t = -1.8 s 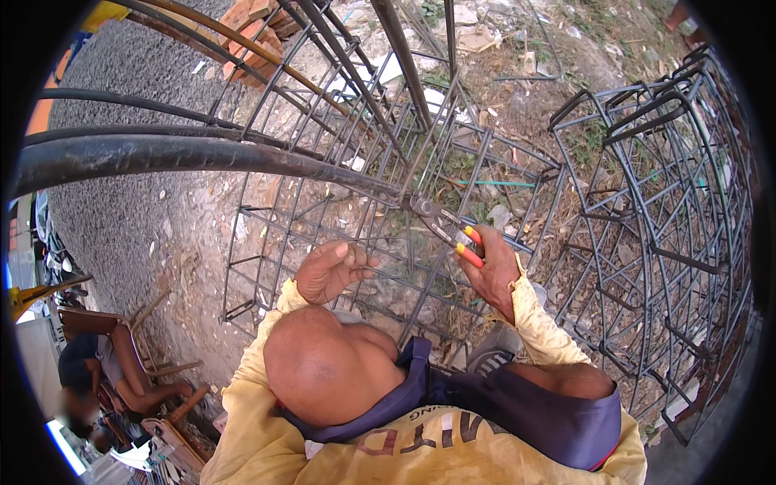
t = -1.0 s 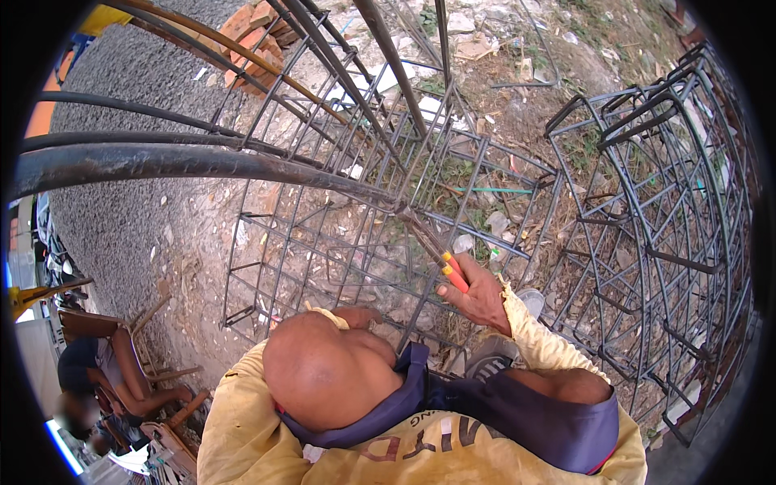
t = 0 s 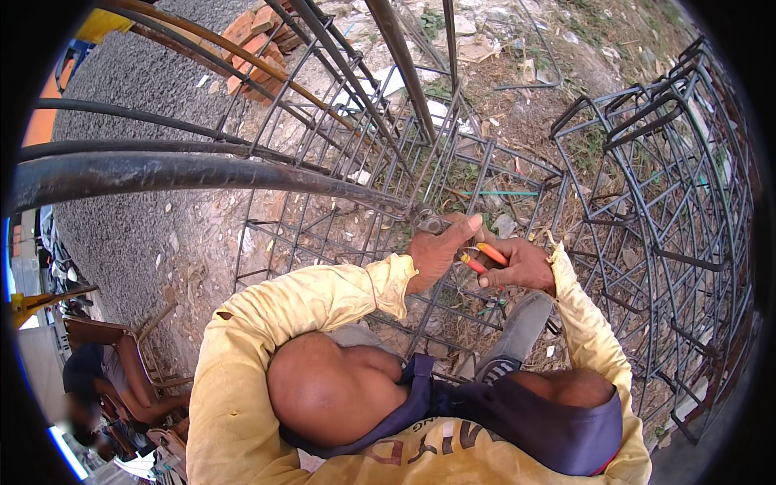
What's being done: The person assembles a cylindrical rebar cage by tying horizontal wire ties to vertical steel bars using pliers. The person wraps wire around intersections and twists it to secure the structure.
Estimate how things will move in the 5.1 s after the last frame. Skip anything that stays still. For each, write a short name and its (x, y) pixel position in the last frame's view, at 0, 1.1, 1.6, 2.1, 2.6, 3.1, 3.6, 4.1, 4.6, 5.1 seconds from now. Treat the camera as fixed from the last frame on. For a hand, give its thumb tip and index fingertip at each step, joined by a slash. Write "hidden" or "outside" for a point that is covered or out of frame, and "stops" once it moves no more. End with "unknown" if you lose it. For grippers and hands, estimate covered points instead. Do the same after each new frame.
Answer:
pliers with orange and yellow handles: (466, 245) (469, 250) (465, 257) (475, 244) (473, 277) (499, 284) (541, 305) (528, 314) (629, 225) (547, 160)
thin steel tie wire: hidden hidden hidden hidden (445, 218) (452, 231) (495, 258) (478, 234) hidden hidden
left hand: (475, 219)/(479, 238) (481, 242)/(474, 236) (476, 233)/(471, 233) (473, 225)/(469, 226) (442, 217)/(464, 219) (428, 218)/(443, 231) (478, 243)/(480, 267) (456, 208)/(459, 236) (447, 263)/(450, 268) (437, 235)/(436, 261)
right hand: (482, 285)/(471, 253) (459, 286)/(468, 291) (466, 290)/(460, 293) (479, 284)/(480, 267) (476, 313)/(455, 283) (513, 317)/(502, 290) (552, 330)/(539, 314) (557, 330)/(549, 317) (609, 249)/(620, 215) (544, 139)/(551, 129)

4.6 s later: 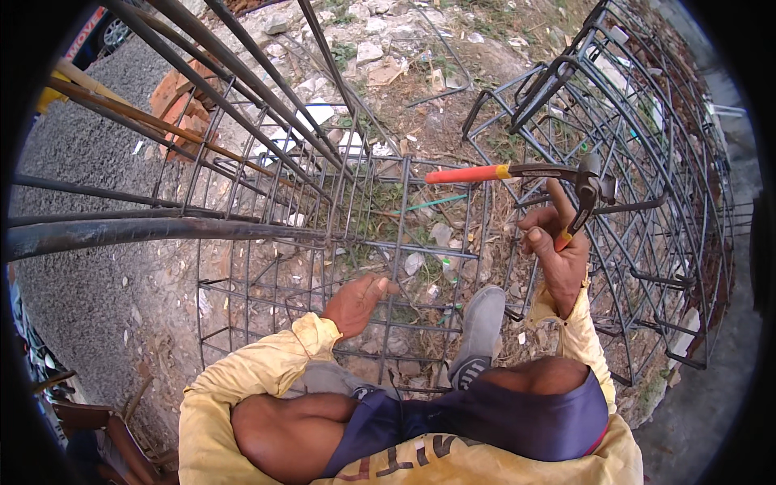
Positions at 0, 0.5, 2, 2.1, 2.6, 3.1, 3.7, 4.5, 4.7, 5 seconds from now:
pliers with orange and yellow handles: (546, 194) (458, 159) (430, 181) stops
thin steel tie wire: hidden hidden (387, 237) (389, 237) (403, 254) (412, 273) (411, 255) (388, 242) (370, 288) (314, 291)
left hand: (381, 282)/(388, 287) (363, 259)/(371, 283) (365, 221)/(375, 245) (373, 225)/(383, 247) (387, 238)/(405, 264) (403, 262)/(396, 299) (397, 258)/(410, 267) (374, 248)/(389, 256) (335, 264)/(355, 270) (271, 270)/(291, 264)
right hand: (529, 222)/(533, 187) (447, 141)/(454, 129) (496, 261)/(503, 263) (482, 283)/(487, 282) (413, 260)/(419, 256) (417, 276)/(395, 238) (419, 252)/(429, 252) (390, 243)/(394, 244) (374, 305)/(384, 286) (332, 306)/(344, 315)

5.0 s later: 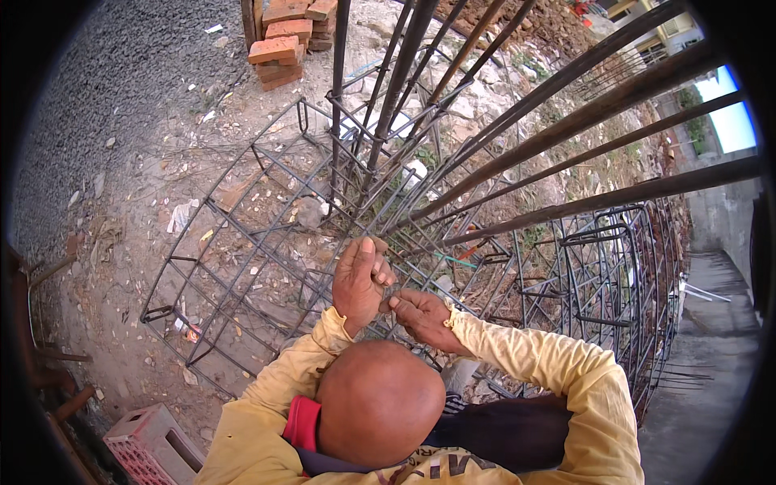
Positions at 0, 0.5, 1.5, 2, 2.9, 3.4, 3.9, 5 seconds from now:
thin steel tie wire: (386, 281) (386, 275) (409, 249) (403, 245) (402, 226) (404, 236) (406, 229) (392, 230)
left hand: (363, 241)/(383, 247) (380, 250)/(387, 251) (412, 197)/(422, 218) (413, 195)/(421, 209) (410, 208)/(423, 215) (410, 206)/(412, 209) (398, 190)/(405, 195) (382, 238)/(387, 235)
right hand: (392, 302)/(386, 314) (383, 291)/(377, 297) (397, 268)/(389, 265) (395, 262)/(388, 261) (405, 231)/(396, 235) (410, 256)/(398, 249) (419, 251)/(409, 238) (400, 231)/(384, 225)

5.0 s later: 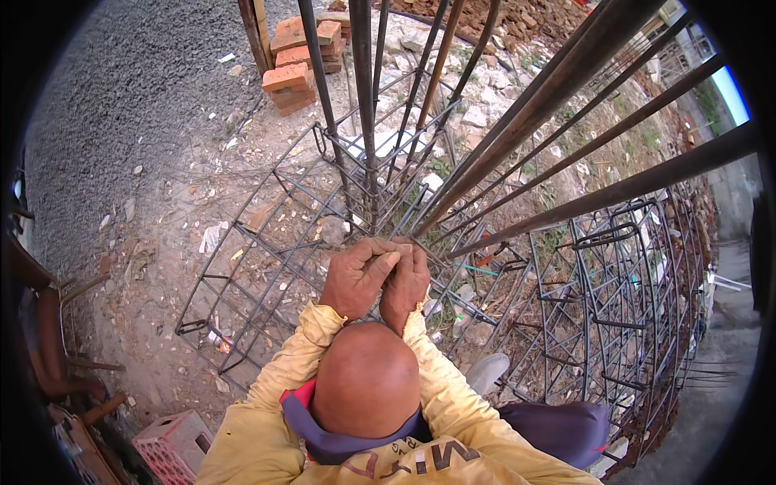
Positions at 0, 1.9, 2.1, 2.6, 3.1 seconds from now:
left hand: (391, 254)/(397, 251) (408, 238)/(404, 214) (400, 237)/(400, 219) (399, 230)/(405, 212) (395, 243)/(398, 234)
right hand: (411, 246)/(397, 241) (408, 244)/(397, 239) (407, 244)/(395, 240) (409, 246)/(396, 240) (397, 258)/(385, 247)

